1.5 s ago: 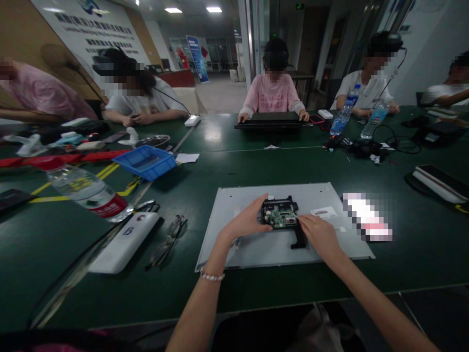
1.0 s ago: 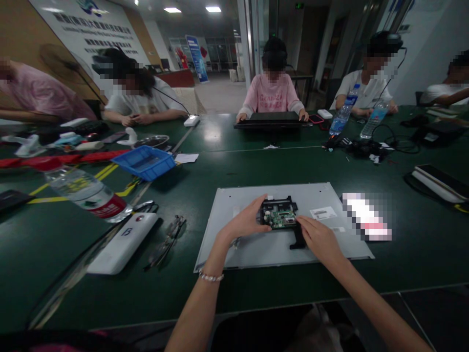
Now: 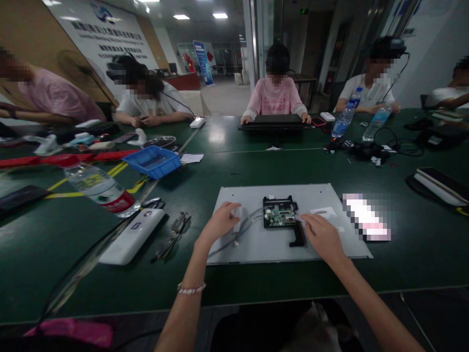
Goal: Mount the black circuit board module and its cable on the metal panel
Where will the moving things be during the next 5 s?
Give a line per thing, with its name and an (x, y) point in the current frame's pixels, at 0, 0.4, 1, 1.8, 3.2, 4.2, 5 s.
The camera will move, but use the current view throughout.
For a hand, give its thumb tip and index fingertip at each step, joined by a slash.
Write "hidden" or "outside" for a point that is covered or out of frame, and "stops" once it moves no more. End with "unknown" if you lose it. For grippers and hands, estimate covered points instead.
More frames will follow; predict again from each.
long white tape strip: (237, 219) (227, 206) (249, 226) (249, 225) (245, 214) (236, 208) (236, 208)
small white tape piece: (299, 217) (299, 218) (299, 218) (299, 218) (297, 216) (309, 218) (312, 217)
small white tape piece: hidden hidden hidden hidden (278, 199) (273, 197) (272, 190)
left hand: (237, 218)/(243, 206) (228, 203)/(230, 203) (243, 214)/(243, 213) (247, 229)/(249, 218) (246, 233)/(253, 232) (273, 198)/(273, 199) (273, 194)/(271, 192)
right hand: (309, 225)/(300, 217) (312, 224)/(302, 217) (266, 238)/(256, 225) (248, 268)/(245, 241) (306, 221)/(299, 218) (316, 222)/(307, 218) (319, 219)/(310, 215)

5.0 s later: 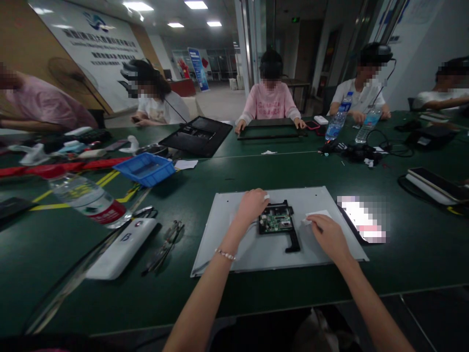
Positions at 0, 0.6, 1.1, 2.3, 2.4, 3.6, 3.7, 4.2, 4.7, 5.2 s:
small white tape piece: (308, 222) hidden hidden hidden hidden (304, 223) (304, 223) (304, 220) (292, 221) (294, 224)
left hand: (268, 200)/(267, 198) (263, 232)/(262, 199) stops
right hand: (315, 224)/(306, 220) (307, 227)/(304, 221) (307, 224)/(303, 217) (271, 201)/(271, 204) (269, 203)/(269, 206) (291, 207)/(285, 203) (303, 214)/(296, 208) (310, 226)/(305, 225) (297, 226)/(293, 225) (300, 228)/(298, 230)

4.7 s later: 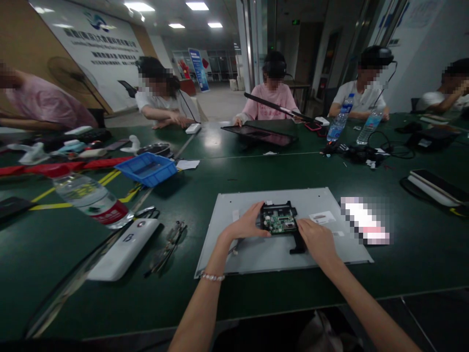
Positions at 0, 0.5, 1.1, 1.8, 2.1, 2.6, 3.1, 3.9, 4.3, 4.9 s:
long white tape strip: (235, 215) (235, 215) (235, 215) (236, 223) (237, 223) (248, 234) (246, 231) (245, 228) (245, 227) (240, 226)
small white tape piece: (297, 221) (299, 225) (298, 224) (299, 225) (299, 226) (301, 227) (301, 227) (300, 226) (299, 223) (309, 223)
left hand: (269, 236)/(266, 202) (268, 236)/(265, 202) (269, 236)/(265, 202) (234, 217)/(237, 206) (231, 211)/(235, 211) (241, 222)/(243, 222) (246, 241)/(250, 232) (256, 248)/(259, 237) (249, 242)/(253, 242) (239, 241)/(241, 242)
right hand: (302, 227)/(297, 226) (305, 229)/(303, 230) (304, 229)/(298, 226) (306, 229)/(300, 224) (307, 229)/(301, 224) (272, 247)/(263, 231) (252, 274)/(247, 251) (306, 232)/(299, 222) (306, 229)/(298, 225) (317, 226)/(309, 221)

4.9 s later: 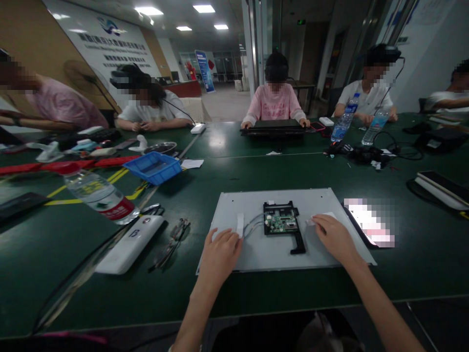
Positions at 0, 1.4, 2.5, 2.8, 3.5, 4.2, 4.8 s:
small white tape piece: (310, 223) (310, 222) (308, 223) (308, 223) (308, 223) (311, 219) (298, 224)
small white tape piece: (270, 202) (280, 198) (278, 197) (282, 199) (284, 203) stops
left hand: (239, 239)/(241, 241) (281, 199)/(279, 200) (271, 235)/(270, 199) stops
right hand: (318, 227)/(310, 221) (317, 225)/(309, 221) (279, 200)/(279, 200) (282, 198)/(284, 201) (298, 206)/(294, 204) (315, 225)/(311, 224) (304, 229)/(298, 227)

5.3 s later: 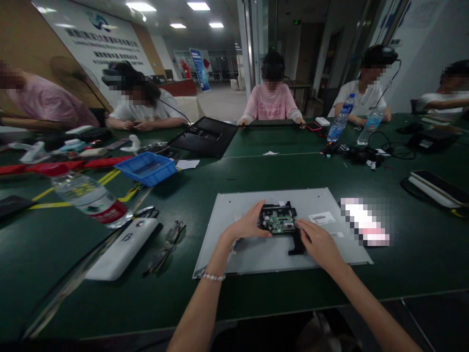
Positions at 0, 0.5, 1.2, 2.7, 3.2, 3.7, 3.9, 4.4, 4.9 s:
long white tape strip: (237, 223) (237, 223) (245, 240) (247, 232) (247, 234) (248, 238) (248, 239) (246, 231) (237, 225)
small white tape piece: (296, 223) (300, 226) (298, 226) (300, 227) (300, 227) (300, 227) (300, 226) (299, 226) (308, 224)
left hand: (270, 237)/(266, 201) (242, 217)/(245, 207) (241, 219)/(242, 221) (244, 240)/(245, 225) (245, 242)/(245, 224) (246, 242)/(247, 225) (245, 239)/(248, 227) (250, 249)/(253, 249) (232, 241)/(241, 235)
right hand: (305, 232)/(296, 223) (308, 232)/(299, 223) (305, 233)/(294, 224) (251, 261)/(247, 253) (252, 266)/(249, 258) (260, 256)/(254, 255) (291, 232)/(282, 226) (305, 233)/(299, 225) (316, 228)/(308, 223)

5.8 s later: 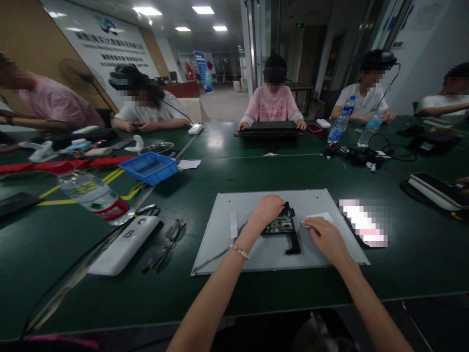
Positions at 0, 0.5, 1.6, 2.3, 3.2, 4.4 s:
small white tape piece: (283, 201) hidden (277, 197) (277, 198) (292, 199) (279, 203)
left hand: (283, 205)/(281, 206) (278, 197)/(278, 199) (265, 237)/(263, 202) unknown
right hand: (314, 229)/(304, 225) (313, 229)/(303, 225) (307, 229)/(303, 224) (278, 201)/(277, 199) (296, 201)/(293, 197) (282, 207)/(279, 209)

